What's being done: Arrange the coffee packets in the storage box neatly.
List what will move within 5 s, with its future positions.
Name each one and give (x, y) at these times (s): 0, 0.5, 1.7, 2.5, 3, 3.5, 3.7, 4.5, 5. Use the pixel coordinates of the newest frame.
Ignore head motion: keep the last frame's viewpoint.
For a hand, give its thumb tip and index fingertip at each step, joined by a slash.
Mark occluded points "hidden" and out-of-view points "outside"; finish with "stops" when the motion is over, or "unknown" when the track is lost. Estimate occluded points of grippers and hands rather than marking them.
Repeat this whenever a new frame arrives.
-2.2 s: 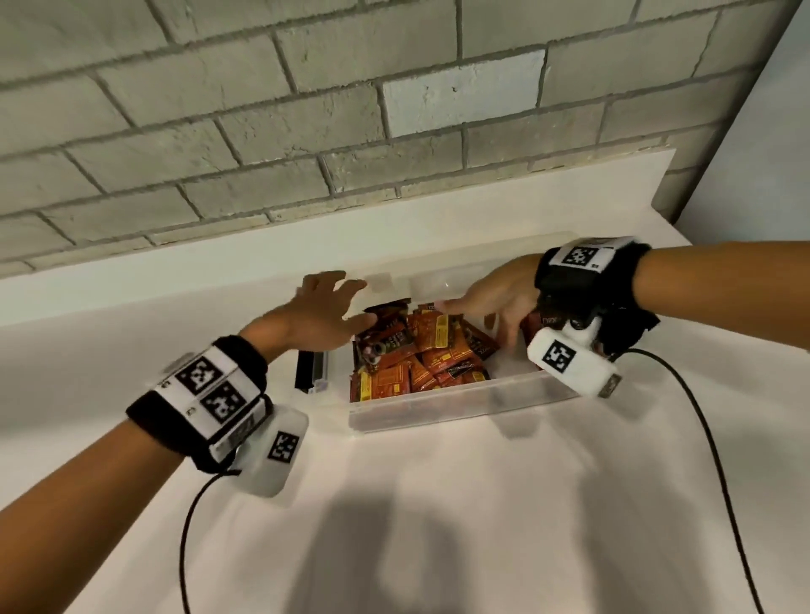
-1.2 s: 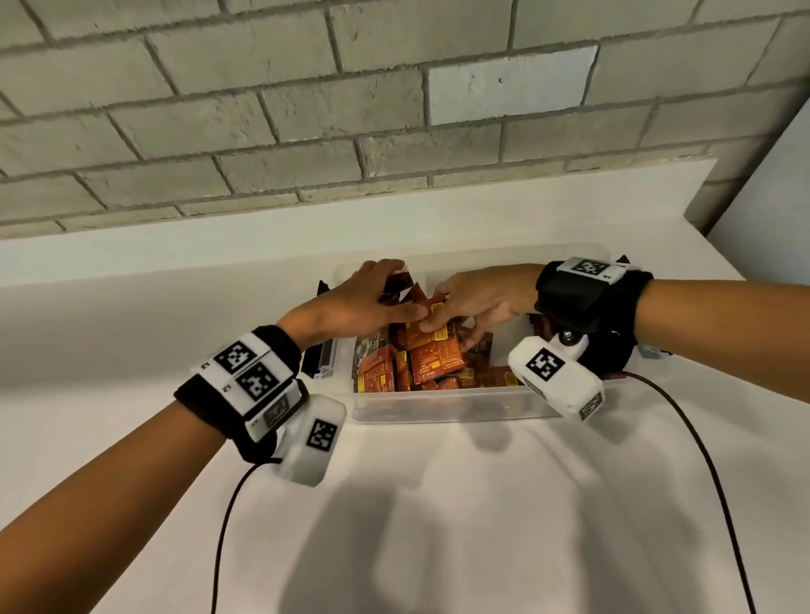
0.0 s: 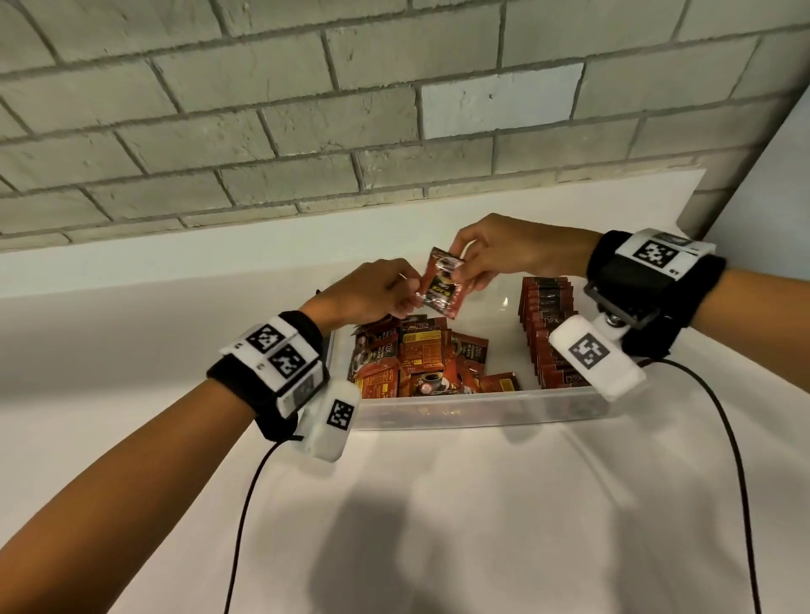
red coffee packet: (442, 282) (514, 275) (504, 285) (598, 283) (548, 294) (514, 256) (502, 270) hidden hidden
red coffee packet: (433, 381) (439, 380) (473, 291) hidden hidden hidden hidden hidden hidden
red coffee packet: (467, 352) (467, 352) (467, 352) (493, 348) (510, 291) hidden hidden hidden hidden
red coffee packet: hidden hidden hidden hidden (497, 344) (489, 320) (485, 309) (499, 296) (514, 308)
left hand: (416, 282)/(423, 286) (434, 359)/(445, 327) (476, 258)/(470, 239) (497, 339)/(501, 325) (497, 303)/(497, 299) (505, 354)/(486, 343) (464, 310)/(458, 315) (472, 314)/(467, 315) (466, 318)/(464, 317)
right hand: (453, 279)/(448, 271) (505, 274)/(488, 272) (488, 288)/(477, 269) (567, 295)/(568, 281) (528, 305)/(514, 276) (511, 279)/(515, 259) (499, 291)/(502, 272) (529, 257)/(528, 267) (511, 317)/(504, 312)

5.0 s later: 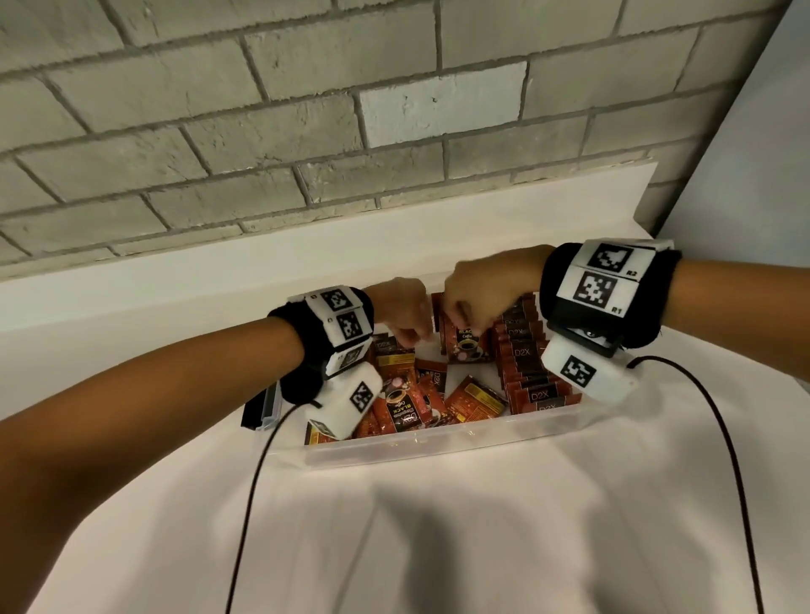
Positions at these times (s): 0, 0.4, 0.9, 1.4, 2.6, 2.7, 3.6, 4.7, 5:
red coffee packet: (466, 338) (449, 335) (449, 335) (449, 335) (449, 335) (449, 335) hidden hidden hidden
red coffee packet: hidden hidden (406, 351) (396, 314) (412, 305) (402, 307) (468, 361) stops
red coffee packet: hidden hidden (438, 363) (455, 291) (417, 248) (432, 253) hidden hidden hidden
red coffee packet: hidden hidden hidden (322, 332) (322, 332) (322, 332) (330, 323) (405, 333) (396, 339)
red coffee packet: hidden hidden hidden hidden hidden hidden hidden (332, 382) (374, 341)
left hand: (427, 337)/(426, 334) (427, 366)/(428, 358) (412, 342)/(408, 337) (381, 292)/(386, 289) (391, 292)/(392, 287) (386, 292)/(388, 285) (325, 300)/(326, 302) (350, 366)/(353, 359) (363, 322)/(360, 306)
right hand: (472, 333)/(465, 328) (471, 408)/(466, 386) (449, 386)/(440, 379) (473, 284)/(464, 278) (437, 249)/(428, 256) (442, 239)/(434, 242) (469, 337)/(479, 332) (410, 320)/(411, 325) (375, 335)/(399, 328)

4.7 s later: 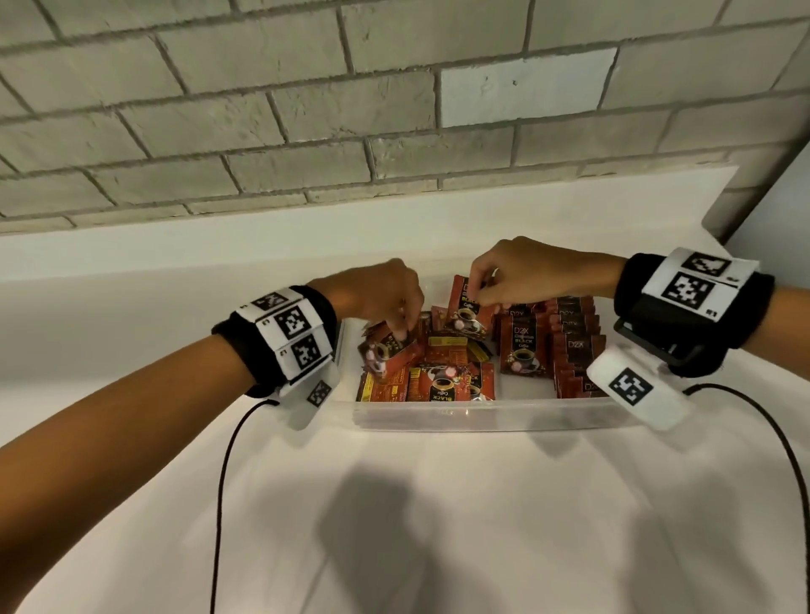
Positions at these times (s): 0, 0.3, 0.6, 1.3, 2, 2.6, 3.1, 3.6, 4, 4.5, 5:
red coffee packet: (390, 348) (437, 312) (471, 299) (494, 288) (519, 295) (531, 355) (532, 352) (524, 374) (524, 374) (524, 374) hidden
red coffee packet: hidden hidden (393, 316) (395, 303) (446, 350) hidden hidden hidden hidden hidden hidden
red coffee packet: hidden hidden hidden hidden hidden hidden (440, 379) (475, 311) (505, 274) (509, 288) (527, 353)
red coffee packet: hidden hidden hidden hidden hidden hidden hidden (447, 334) (471, 321) (468, 273) hidden
left hand: (405, 337)/(408, 330) (425, 294)/(422, 279) (395, 329)/(394, 298) (388, 292)/(387, 290) (444, 339)/(461, 339) (459, 377)/(487, 364) (459, 372)/(471, 354) (473, 294)/(437, 301) (464, 290)/(468, 287) (450, 291)/(453, 289) (464, 342)/(476, 347)
right hand: (470, 297)/(470, 303) (435, 308)/(457, 304) (470, 296)/(486, 288) (493, 286)/(480, 256) (515, 292)/(499, 270) (519, 345)/(520, 329) (529, 346)/(543, 316) (519, 302)/(524, 314) (524, 271)/(517, 259) (528, 292)/(521, 279) (534, 344)/(528, 331)

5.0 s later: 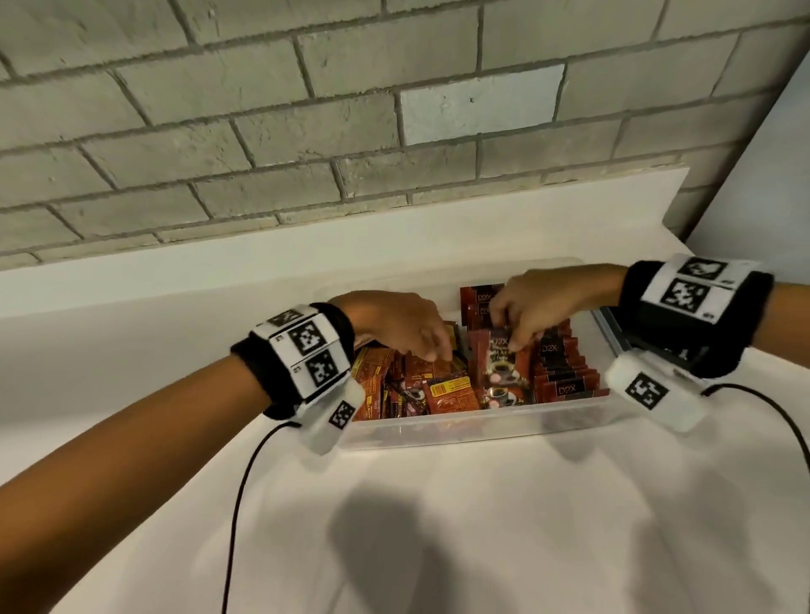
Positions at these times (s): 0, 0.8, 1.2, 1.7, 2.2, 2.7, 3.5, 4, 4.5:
red coffee packet: (501, 361) (507, 389) (501, 392) (501, 392) (500, 393) (495, 356) (497, 349) (499, 353) (510, 369)
red coffee packet: hidden hidden hidden hidden hidden hidden hidden (417, 334) (426, 288)
red-orange coffee packet: (451, 394) (451, 394) (451, 394) (425, 390) (444, 388) (445, 383) (472, 383) stops
left hand: (439, 354)/(452, 358) (478, 367)/(475, 369) (459, 387)/(471, 378) (440, 392)/(444, 383) (448, 399)/(455, 379) (440, 392)/(450, 373) (430, 380)/(433, 356) (414, 335)/(419, 328) (407, 301)/(408, 253)
right hand: (508, 351)/(501, 339) (501, 360)/(495, 362) (503, 363)/(499, 365) (491, 337)/(487, 337) (495, 389)/(491, 348) (495, 354)/(507, 337) (504, 349)/(471, 291) (499, 348)/(455, 311) (438, 290)/(439, 287)

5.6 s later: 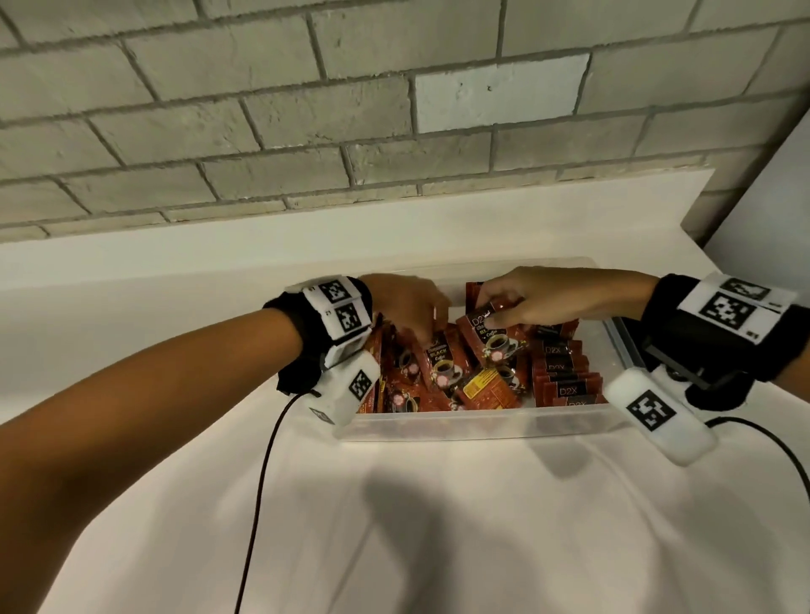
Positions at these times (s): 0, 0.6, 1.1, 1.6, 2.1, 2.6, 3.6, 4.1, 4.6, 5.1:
red coffee packet: (491, 337) (519, 327) (572, 331) (521, 326) (489, 333) (465, 233) (513, 391) (508, 390) (514, 387) hidden
red coffee packet: (442, 360) (480, 329) (536, 324) (486, 319) hidden hidden hidden hidden hidden hidden
red-orange coffee packet: (487, 390) (487, 390) (489, 388) (441, 333) (442, 320) hidden hidden hidden hidden hidden
red coffee packet: hidden hidden hidden (457, 390) (457, 390) (457, 390) (453, 390) (454, 377) (482, 391) (476, 392)
left hand: (430, 346)/(440, 330) (455, 334)/(455, 330) (477, 377)/(485, 380) (424, 310)/(440, 315) (427, 291)/(452, 293) (415, 216)/(425, 215) (447, 386)/(442, 373) (453, 356)/(457, 348) (464, 354)/(463, 346) (466, 349)/(465, 343)
right hand: (482, 322)/(473, 322) (511, 316)/(501, 302) (564, 318)/(556, 306) (521, 314)/(502, 303) (493, 326)/(474, 311) (485, 245)/(472, 243) (506, 389)/(524, 363) (503, 376)/(506, 364) (534, 319)/(515, 324) (500, 357)/(476, 359)

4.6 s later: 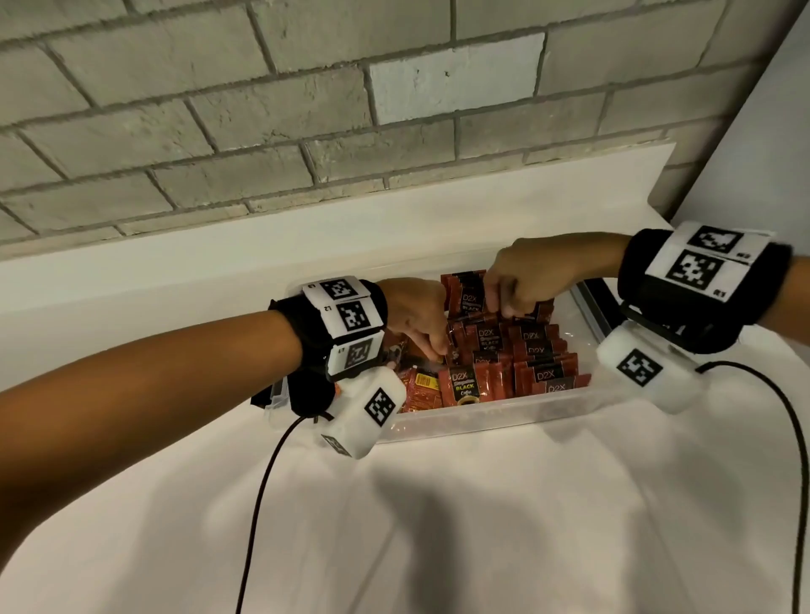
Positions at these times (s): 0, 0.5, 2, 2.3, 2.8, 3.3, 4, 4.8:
red coffee packet: (463, 384) (458, 386) (459, 341) (461, 337) (462, 344) (450, 335) (461, 329) hidden
red coffee packet: hidden hidden hidden hidden hidden (397, 360) (413, 320) (440, 353)
left hand: (442, 348)/(442, 340) (445, 343)/(444, 336) (457, 334)/(452, 327) (460, 330)/(448, 322) (462, 332)/(451, 321) (437, 360)/(433, 324) (400, 320)/(397, 316) (455, 337)/(453, 312)
right hand: (510, 307)/(491, 313) (479, 348)/(456, 352) (465, 297)/(464, 290) (484, 338)/(494, 334) (488, 347)/(470, 360) (488, 344)/(475, 353) (481, 342)/(477, 349) (457, 346)/(489, 350)

